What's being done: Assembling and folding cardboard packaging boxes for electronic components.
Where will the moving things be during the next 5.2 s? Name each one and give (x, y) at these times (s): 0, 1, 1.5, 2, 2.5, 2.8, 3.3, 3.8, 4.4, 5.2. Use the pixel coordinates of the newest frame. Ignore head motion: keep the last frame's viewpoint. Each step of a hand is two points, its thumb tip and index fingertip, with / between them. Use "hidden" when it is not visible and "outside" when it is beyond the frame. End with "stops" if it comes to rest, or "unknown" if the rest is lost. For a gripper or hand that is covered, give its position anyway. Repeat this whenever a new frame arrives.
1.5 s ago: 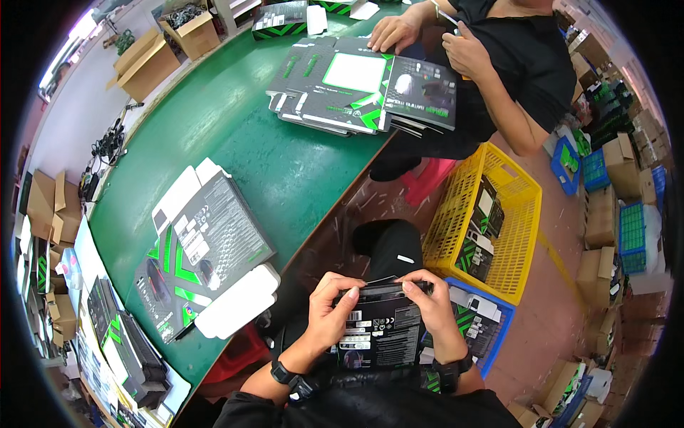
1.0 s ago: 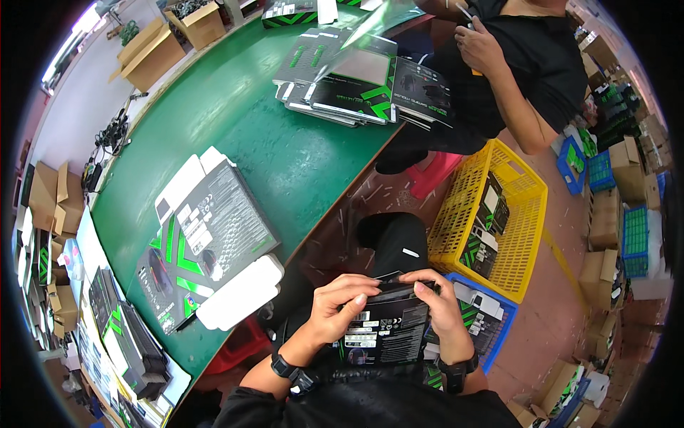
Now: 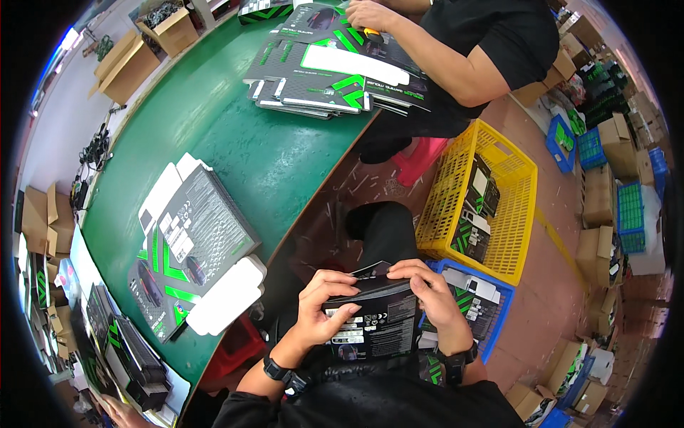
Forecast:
black and green gaming mouse box: (371, 318) (369, 321) (384, 308) (366, 285) (244, 159) (174, 110) stops
black and green gaming mouse box: (91, 358) (91, 358) (91, 358) (91, 358) (91, 358) (91, 358) (114, 330) (74, 233) (381, 243) (388, 290)
left hand: (358, 305)/(353, 290) (352, 313)/(346, 296) (371, 305)/(358, 282) (355, 345)/(341, 290) (153, 183)/(180, 170) (139, 217)/(101, 229) (145, 298)/(124, 301) (182, 250)/(183, 234) (344, 350)/(335, 325) (392, 268)/(365, 221)
right hand: (411, 275)/(390, 278) (396, 299)/(395, 290) (400, 280)/(410, 272) (421, 251)/(419, 253) (426, 245)/(423, 249) (424, 250)/(425, 255) (357, 256)/(361, 258) (395, 245)/(361, 222) (473, 262)/(470, 237) (454, 296)/(456, 274)

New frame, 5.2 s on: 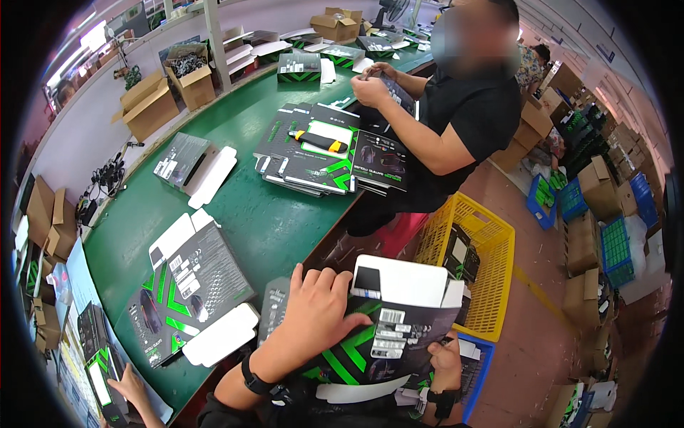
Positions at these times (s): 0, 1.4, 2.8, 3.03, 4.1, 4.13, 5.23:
black and green gaming mouse box: (363, 334) (331, 360) (339, 348) (314, 278) (403, 331) (409, 324) (444, 296)
white tape backing strip: hidden hidden hidden hidden (399, 248) (401, 248) (401, 270)
left hand: (368, 319)/(346, 280) (386, 333)/(364, 324) (372, 292)/(381, 299) (310, 307)/(323, 313) (364, 349)/(354, 350) (365, 349)/(355, 349) (354, 340)/(348, 342)
right hand: (427, 346)/(428, 328) (406, 316)/(417, 308) (467, 294)/(480, 287) (471, 263)/(475, 264) (401, 260)/(417, 252) (403, 259)/(419, 252) (403, 272)/(411, 277)

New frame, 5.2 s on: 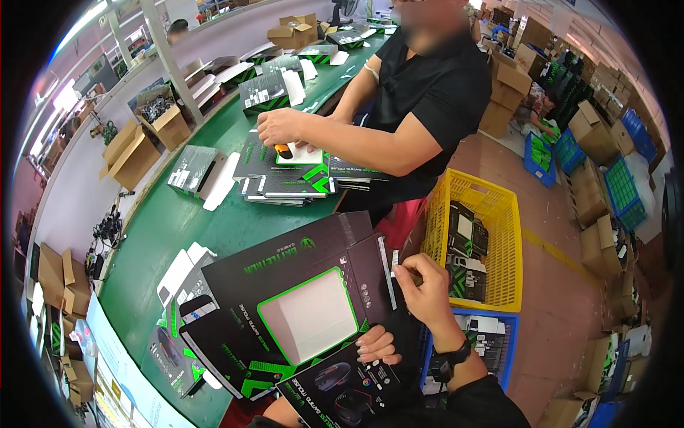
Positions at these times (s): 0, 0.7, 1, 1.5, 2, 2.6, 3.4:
black and green gaming mouse box: (297, 316) (307, 314) (297, 312) (345, 277) (283, 302) stops
white tape backing strip: (394, 264) (398, 277) (378, 262) (385, 260) (391, 258) (374, 262) (384, 257)
left hand: (362, 342)/(356, 344) (368, 344)/(362, 348) (363, 338)/(359, 343) (360, 335)/(359, 339) (347, 328)/(343, 331) (349, 332)/(344, 336) (351, 336)/(345, 340)
right hand: (397, 266)/(406, 270) (398, 279)/(408, 278) (387, 283)/(400, 283) (410, 273)/(422, 271) (399, 262)/(408, 263) (378, 263)/(389, 264) (382, 262)/(389, 265)

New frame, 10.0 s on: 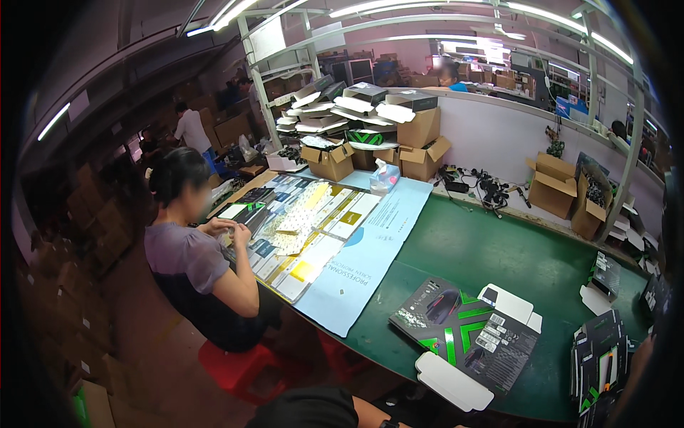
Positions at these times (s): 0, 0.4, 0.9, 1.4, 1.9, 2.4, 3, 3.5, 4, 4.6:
black and green gaming mouse box: hidden hidden hidden (546, 354) (579, 273) stops
left hand: outside outside outside (529, 344)/(524, 301) (485, 318)/(489, 286) outside outside (546, 427)/outside (559, 426)/outside (473, 347)/(471, 296)

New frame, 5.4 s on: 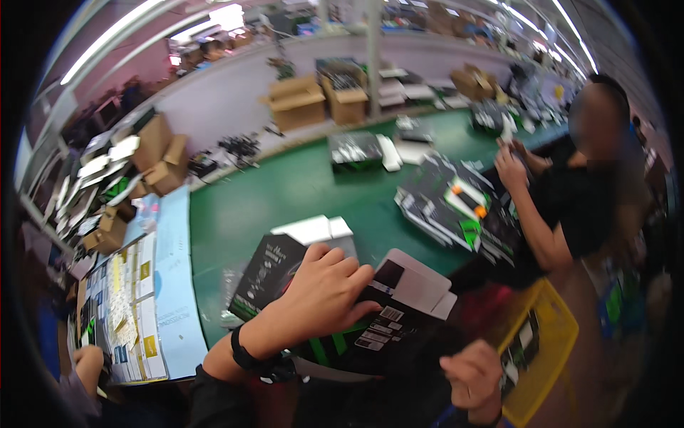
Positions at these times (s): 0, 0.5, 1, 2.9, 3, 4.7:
black and green gaming mouse box: (342, 316) (372, 357) (369, 361) (356, 325) (356, 326) (343, 312)
left hand: (372, 305)/(354, 282) (407, 362)/(402, 335) (404, 368)/(406, 345) (398, 364)/(391, 365) (398, 364)/(391, 365) (401, 359)/(395, 362)
right hand: (444, 366)/(441, 359) (436, 337)/(452, 334) (423, 352)/(447, 347) (466, 291)/(484, 297) (467, 286)/(485, 293) (481, 301)/(489, 306)

